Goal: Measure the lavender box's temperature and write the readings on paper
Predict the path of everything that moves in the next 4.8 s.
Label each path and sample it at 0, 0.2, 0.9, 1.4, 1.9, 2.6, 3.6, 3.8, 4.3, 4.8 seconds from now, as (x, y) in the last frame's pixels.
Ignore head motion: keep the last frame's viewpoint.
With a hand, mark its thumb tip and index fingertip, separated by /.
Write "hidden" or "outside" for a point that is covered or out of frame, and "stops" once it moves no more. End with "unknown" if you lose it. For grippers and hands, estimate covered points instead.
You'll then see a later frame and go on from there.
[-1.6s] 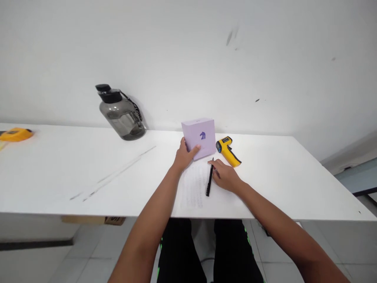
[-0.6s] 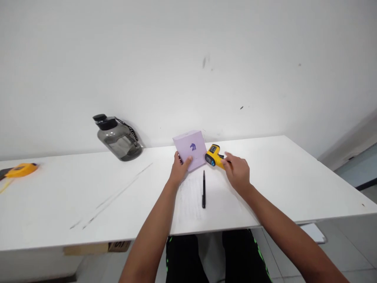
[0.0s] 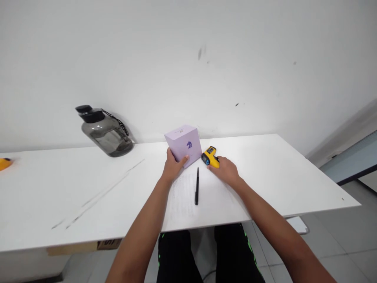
lavender box: (184, 146) (184, 146) (189, 148) stops
yellow infrared thermometer: (211, 158) (218, 147) (204, 163) (205, 163) (205, 163) (204, 162) (204, 163) (210, 159) (216, 155) (215, 155)
right hand: (209, 166)/(215, 162) (213, 160)/(217, 152) (197, 177)/(202, 171) (197, 176)/(202, 171) (197, 175)/(201, 171) (197, 175)/(203, 172) (198, 175)/(202, 168) (202, 170)/(208, 159) (206, 163)/(212, 158) (206, 163)/(211, 159)

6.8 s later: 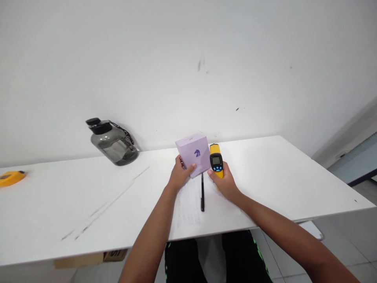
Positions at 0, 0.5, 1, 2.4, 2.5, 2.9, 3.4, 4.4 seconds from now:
yellow infrared thermometer: (216, 160) (223, 153) (222, 157) (224, 162) stops
black pen: (203, 193) (203, 193) (203, 193) (196, 187) (197, 186) (215, 182) stops
right hand: (208, 170)/(214, 164) (220, 162)/(225, 154) (223, 164)/(225, 157) (208, 182)/(207, 185) (209, 180)/(207, 183) (204, 181)/(212, 183) (199, 185)/(208, 192) (200, 186)/(209, 193)

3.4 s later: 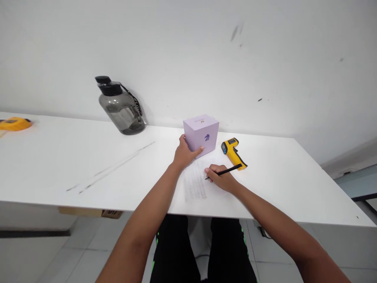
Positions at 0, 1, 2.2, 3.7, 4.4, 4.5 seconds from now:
black pen: (224, 171) (221, 171) (220, 171) (224, 166) (206, 172) (203, 170)
right hand: (204, 169)/(211, 178) (204, 171)/(212, 179) (205, 170)/(212, 179) (210, 159)/(206, 168) (215, 165)/(211, 155) (218, 161)/(215, 153)

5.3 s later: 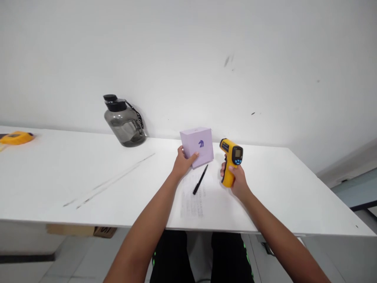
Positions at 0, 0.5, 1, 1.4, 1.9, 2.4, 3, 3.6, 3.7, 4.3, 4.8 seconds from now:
yellow infrared thermometer: (230, 160) (217, 165) (217, 164) (217, 164) (216, 163) (232, 159) (228, 159) stops
left hand: (197, 152)/(185, 146) (201, 157)/(187, 147) stops
right hand: (228, 164)/(224, 160) (209, 174)/(213, 174) (209, 172)/(212, 172) (208, 172)/(212, 172) (208, 173)/(213, 172) (221, 164)/(225, 163) (219, 164)/(224, 163) (217, 164)/(222, 164) stops

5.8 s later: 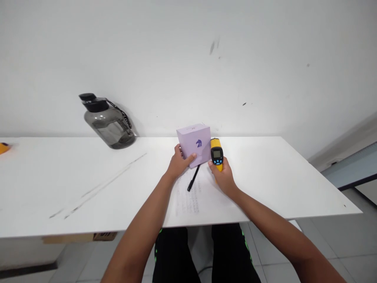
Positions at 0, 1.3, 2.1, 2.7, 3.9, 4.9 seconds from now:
yellow infrared thermometer: (217, 154) (223, 152) (226, 157) stops
black pen: (194, 178) (194, 178) (194, 182) (201, 182) (215, 180) (214, 181)
right hand: (209, 161)/(213, 160) (223, 158)/(224, 154) (202, 178)/(199, 181) (200, 191)/(199, 179) (196, 180)/(203, 190) (195, 183)/(204, 193)

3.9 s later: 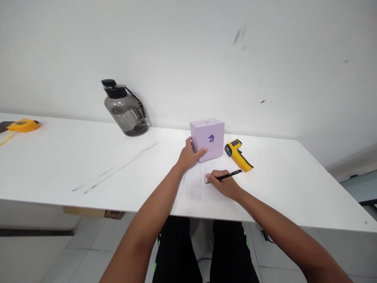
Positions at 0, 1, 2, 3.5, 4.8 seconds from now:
black pen: (225, 176) (224, 177) (224, 176) (223, 181) (216, 177)
right hand: (205, 174)/(211, 185) (204, 176)/(212, 187) (206, 175)/(213, 185) (212, 172)/(209, 174) (233, 154)/(243, 148)

